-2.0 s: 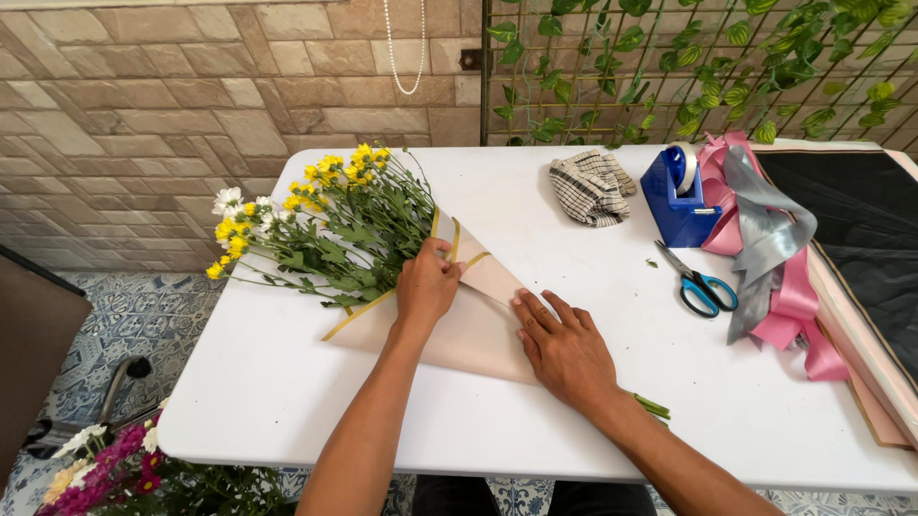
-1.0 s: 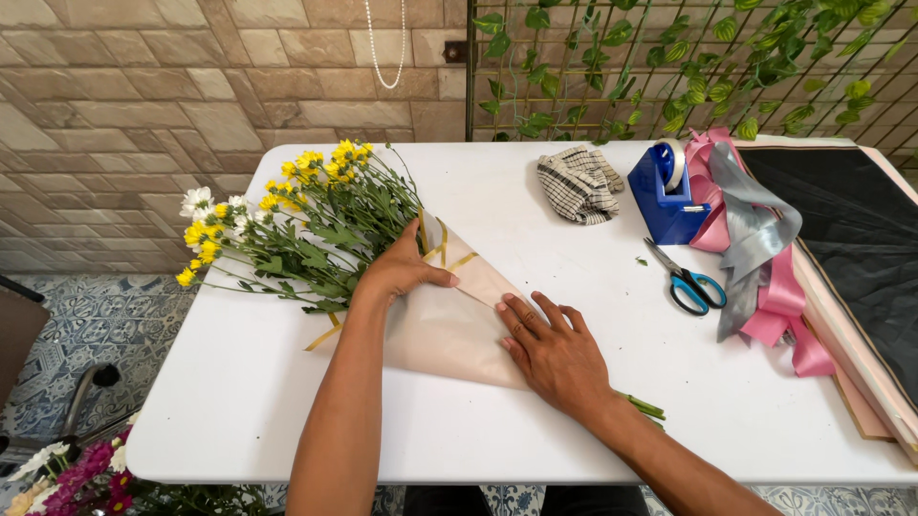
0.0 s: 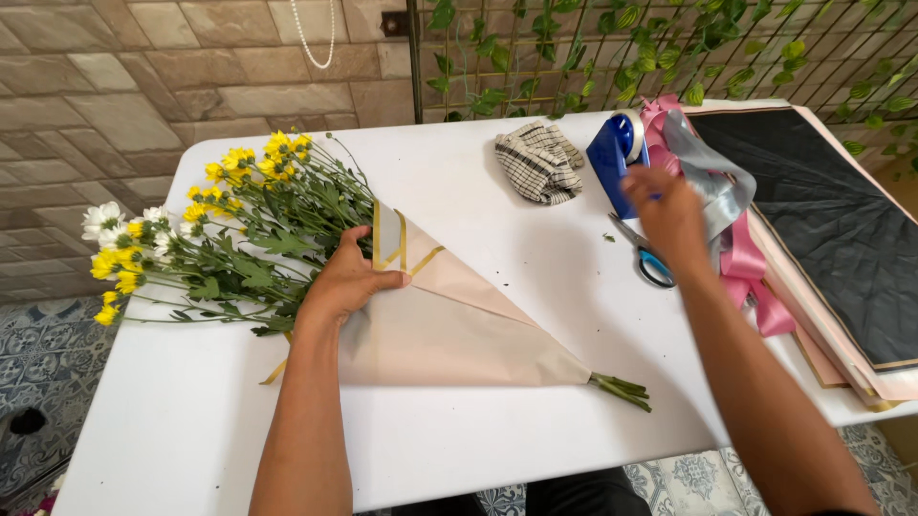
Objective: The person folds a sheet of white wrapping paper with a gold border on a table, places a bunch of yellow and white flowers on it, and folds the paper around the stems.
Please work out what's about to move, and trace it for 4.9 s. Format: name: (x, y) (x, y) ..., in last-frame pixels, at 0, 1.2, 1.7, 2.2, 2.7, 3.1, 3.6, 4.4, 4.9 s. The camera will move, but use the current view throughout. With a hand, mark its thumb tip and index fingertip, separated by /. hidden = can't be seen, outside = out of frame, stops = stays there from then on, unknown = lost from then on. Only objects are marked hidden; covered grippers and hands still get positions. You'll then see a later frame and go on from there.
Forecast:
white wrapping paper with gold border: (433, 321) (435, 321) (434, 321) (429, 327) (431, 339) stops
left hand: (415, 277)/(375, 232) (415, 279)/(376, 234) (406, 279)/(372, 232) (410, 282)/(374, 236) (408, 285)/(375, 236) (404, 285)/(371, 233) (397, 283)/(405, 278) (406, 284)/(409, 289) (402, 287)/(404, 290)
right hand: (628, 200)/(624, 190) (666, 176)/(669, 179) (657, 189)/(674, 188) (546, 227)/(538, 207) (437, 276)/(429, 253) (422, 278)/(410, 264) (408, 275)/(411, 267) (414, 272)/(409, 286) (420, 279)/(418, 263)

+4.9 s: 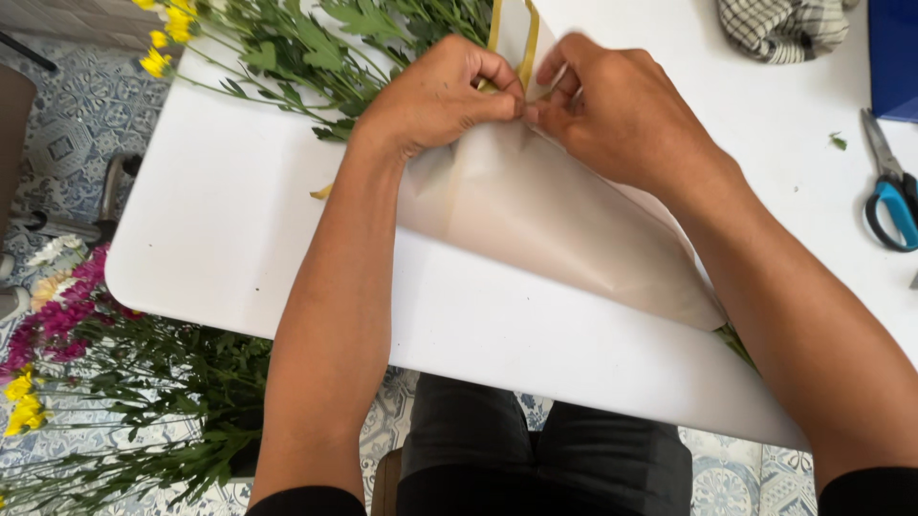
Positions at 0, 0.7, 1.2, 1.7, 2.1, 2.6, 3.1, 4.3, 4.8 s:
white wrapping paper with gold border: (538, 201) (537, 199) (541, 197) (538, 194) (538, 193) (535, 190) (538, 182) (551, 229) (538, 201)
bunch of yellow and white flowers: (344, 43) (344, 43) (344, 43) (344, 43) (344, 43) (344, 43) (344, 43) (344, 43) (322, 22)
left hand: (518, 110)/(518, 116) (512, 104)/(520, 81) (514, 102)/(526, 85) (513, 100)/(529, 85) (523, 110)/(526, 78) (542, 108)/(515, 26) (560, 41)/outside (537, 310)/(545, 270) (631, 325)/(599, 263)
right hand: (546, 105)/(551, 80) (562, 81)/(561, 101) (549, 102)/(546, 117) (544, 105)/(548, 112) (547, 107)/(571, 74) (573, 71)/(599, 30) (647, 53)/outside (741, 329)/(758, 265) (715, 332)/(720, 282)

